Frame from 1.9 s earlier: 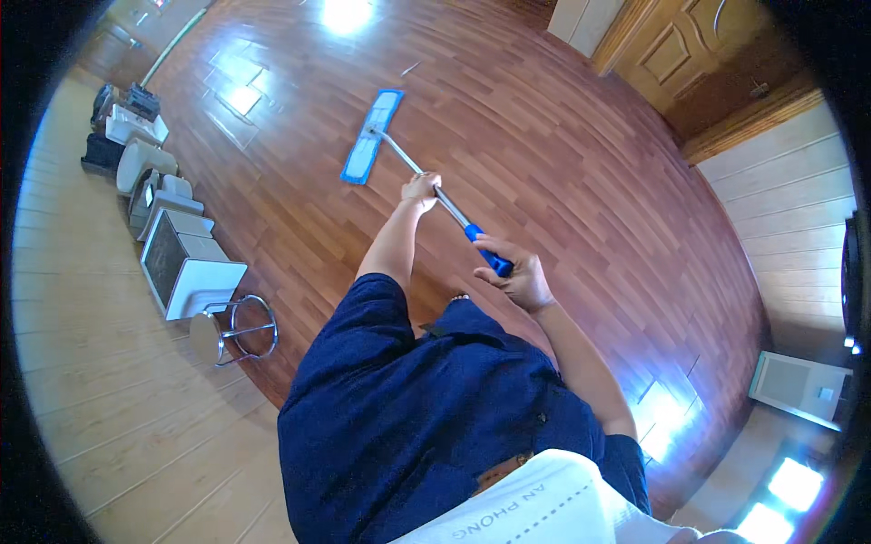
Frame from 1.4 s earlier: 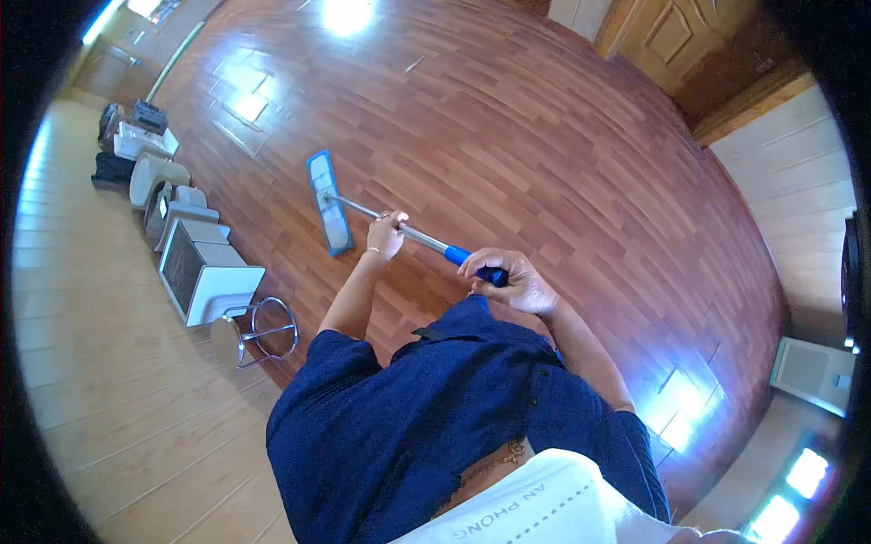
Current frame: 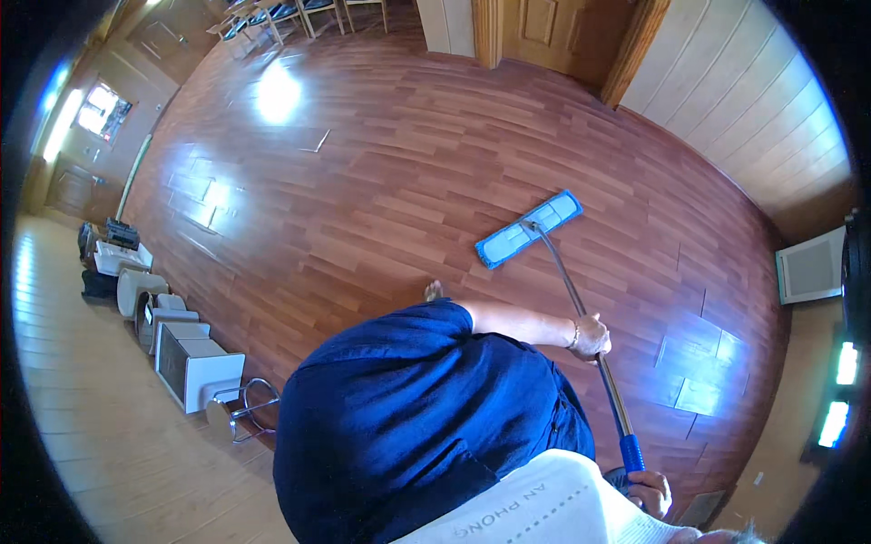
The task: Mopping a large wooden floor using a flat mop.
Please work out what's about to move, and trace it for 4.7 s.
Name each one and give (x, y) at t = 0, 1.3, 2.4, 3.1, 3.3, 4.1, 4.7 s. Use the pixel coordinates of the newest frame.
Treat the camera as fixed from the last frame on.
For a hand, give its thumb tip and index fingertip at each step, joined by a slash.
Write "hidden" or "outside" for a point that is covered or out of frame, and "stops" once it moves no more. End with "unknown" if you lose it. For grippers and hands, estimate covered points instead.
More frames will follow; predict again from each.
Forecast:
blue flat mop with metal handle: (570, 288) (368, 189) (394, 154) (403, 171) (410, 148) (524, 114) (611, 172)
left hand: (591, 358)/(592, 353) (414, 212)/(407, 211) (420, 193)/(407, 184) (413, 236)/(409, 240) (443, 207)/(439, 204) (489, 155)/(487, 144) (559, 178)/(559, 174)
right hand: (625, 495)/(635, 491) (459, 247)/(455, 242) (440, 206)/(405, 193) (402, 229)/(403, 223) (409, 204)/(409, 201) (486, 160)/(494, 159) (576, 198)/(582, 202)

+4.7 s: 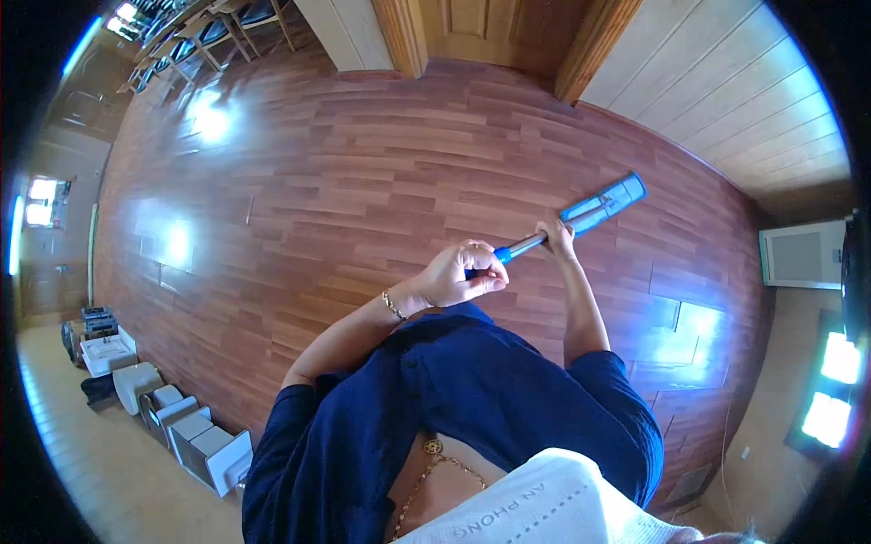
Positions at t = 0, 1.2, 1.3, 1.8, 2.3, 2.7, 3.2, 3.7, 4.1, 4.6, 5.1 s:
blue flat mop with metal handle: (572, 223) hidden hidden (303, 308) (358, 328) (359, 335) (348, 369) (350, 354) (427, 305) (586, 276) (604, 335)
left hand: (502, 287)/(501, 284) outside outside outside outside outside (370, 538)/(352, 534) (347, 506)/(346, 515) (351, 450)/(343, 449) (528, 359)/(527, 353) (578, 392)/(573, 388)
right hand: (534, 234)/(541, 237) (391, 380)/(382, 368) (398, 386)/(387, 377) (377, 387)/(372, 380) (371, 377)/(367, 369) (369, 387)/(366, 375) (367, 374)/(363, 363) (361, 345)/(360, 344) (402, 306)/(404, 305) (547, 253)/(553, 261) (589, 308)/(594, 308)

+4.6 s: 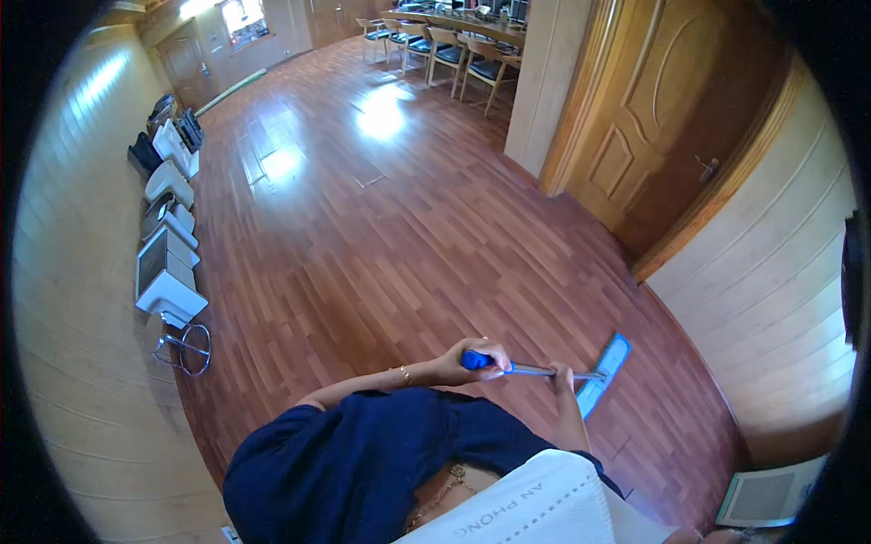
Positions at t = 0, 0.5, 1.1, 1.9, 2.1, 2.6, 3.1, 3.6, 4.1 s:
blue flat mop with metal handle: (577, 375) (564, 438) (514, 403) (332, 348) (322, 349) (424, 391) (512, 497) (440, 531) (387, 462)
left hand: (500, 376)/(503, 371) (529, 422)/(527, 415) (379, 399)/(378, 389) (249, 526)/(227, 486) (180, 509)/(162, 468) (184, 430)/(201, 403) (338, 500)/(359, 492) (267, 501)/(277, 501) outside/(219, 532)
right hand: (551, 363)/(552, 372) (557, 433)/(561, 437) (481, 391)/(491, 399) (324, 398)/(329, 389) (306, 395)/(308, 392) (383, 399)/(394, 404) (479, 472)/(487, 483) (426, 488)/(434, 501) (373, 445)/(393, 453)

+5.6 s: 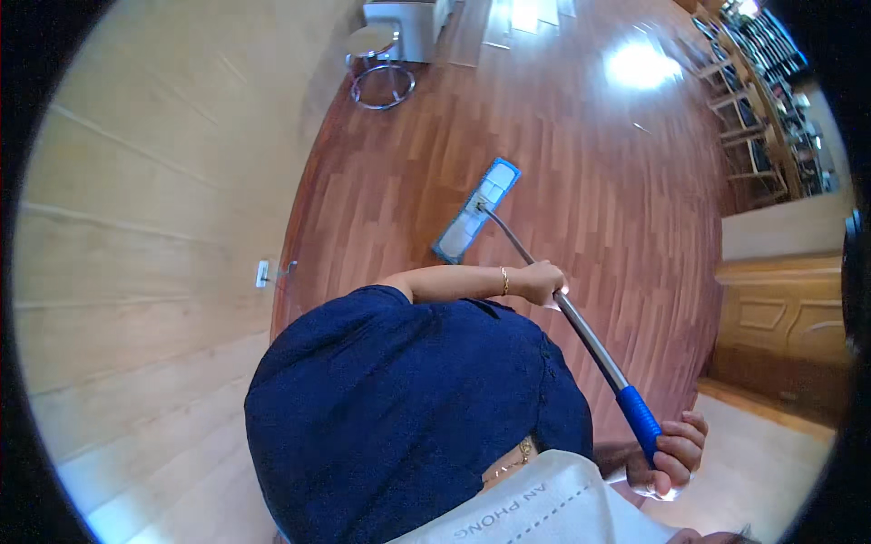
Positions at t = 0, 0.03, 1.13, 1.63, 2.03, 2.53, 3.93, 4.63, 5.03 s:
blue flat mop with metal handle: (521, 249) (516, 248) (365, 216) (447, 193) (518, 252) (515, 213) (538, 102) (554, 136) (522, 160)
left hand: (555, 306)/(547, 296) (551, 302)/(543, 293) (421, 230)/(406, 232) (488, 234)/(476, 229) (529, 331)/(532, 318) (524, 283)/(526, 274) (445, 233)/(439, 239) (486, 238)/(474, 242) (461, 192)/(459, 163)
right hand: (653, 490)/(657, 452) (658, 484)/(659, 447) (494, 330)/(513, 324) (534, 365)/(553, 356) (563, 502)/(575, 485) (538, 432)/(550, 415) (536, 139)/(545, 145) (534, 184)/(552, 180) (467, 193)/(487, 189)

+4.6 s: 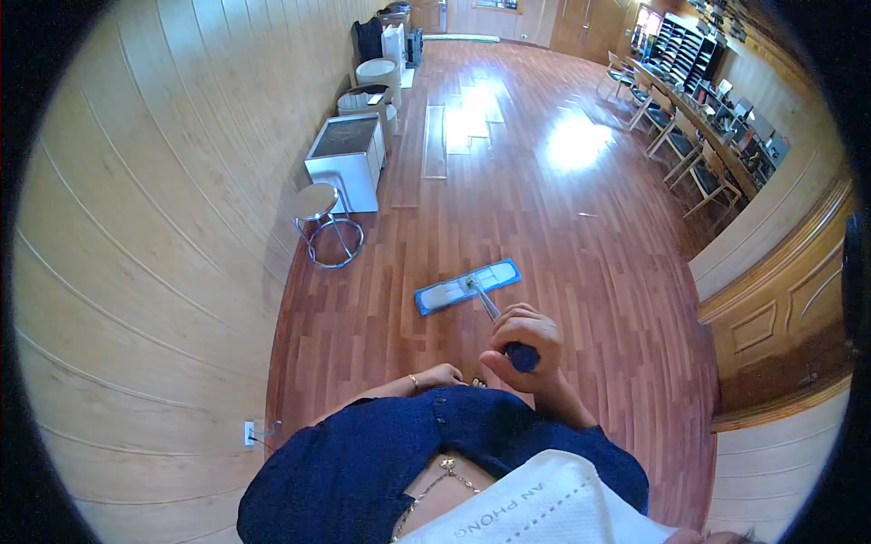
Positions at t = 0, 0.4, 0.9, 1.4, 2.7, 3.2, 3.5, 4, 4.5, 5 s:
blue flat mop with metal handle: (489, 303) (475, 315) (463, 297) (516, 329) (555, 298) (482, 260) (490, 241) (558, 242) (619, 327) (615, 439)
left hand: (463, 384)/(453, 389) (417, 368)/(412, 335) (394, 397)/(374, 387) (397, 386)/(384, 362) (511, 376)/(517, 357) (483, 353)/(466, 330) (465, 305)/(449, 283) (510, 266)/(508, 252) (550, 294)/(559, 283) (559, 370)/(581, 368)
right hand: (477, 360)/(495, 348) (427, 360)/(445, 351) (417, 332)/(431, 331) (461, 348)/(472, 353) (516, 325)/(518, 322) (436, 308)/(442, 305) (441, 287)/(441, 285) (514, 270)/(514, 267) (568, 319)/(572, 328) (573, 412)/(573, 424)

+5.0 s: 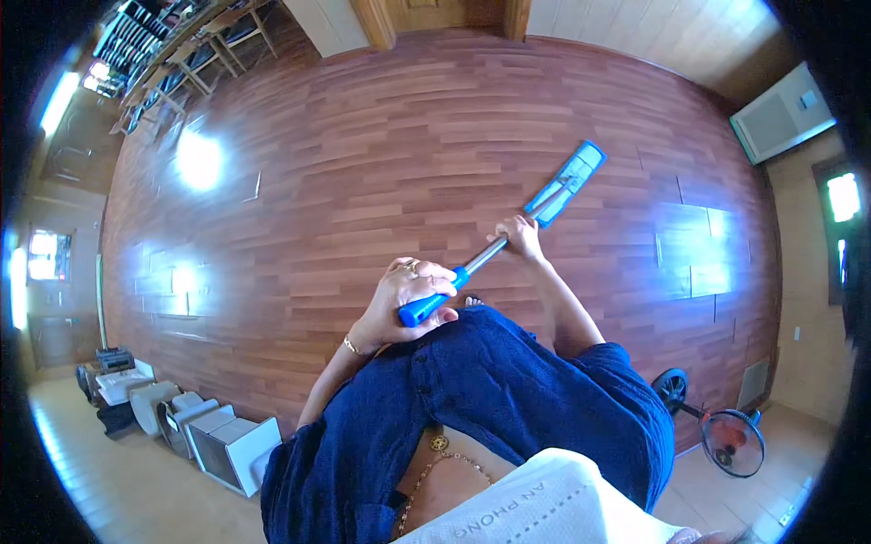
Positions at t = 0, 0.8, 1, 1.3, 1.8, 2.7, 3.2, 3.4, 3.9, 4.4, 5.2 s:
blue flat mop with metal handle: (533, 215) (520, 266) (470, 290) (400, 316) (358, 373) (422, 383) (556, 306) (603, 304) (643, 358) (606, 386) (514, 420)
left hand: (452, 319)/(451, 294) (437, 394)/(427, 374) (419, 460)/(403, 446) (421, 477)/(404, 471) (438, 496)/(416, 503) outside (476, 499)/(468, 485) (521, 468)/(512, 448) (545, 459)/(561, 441) outside/(523, 539) (621, 455)/(603, 449)
right hand: (490, 240)/(504, 241) (474, 295)/(489, 294) (437, 331)/(452, 321) (398, 353)/(408, 340) (388, 396)/(387, 384) (414, 403)/(411, 402) (496, 318)/(503, 313) (536, 303)/(551, 302) (585, 343)/(596, 347) (548, 375)/(563, 373) (605, 401)/(554, 326)

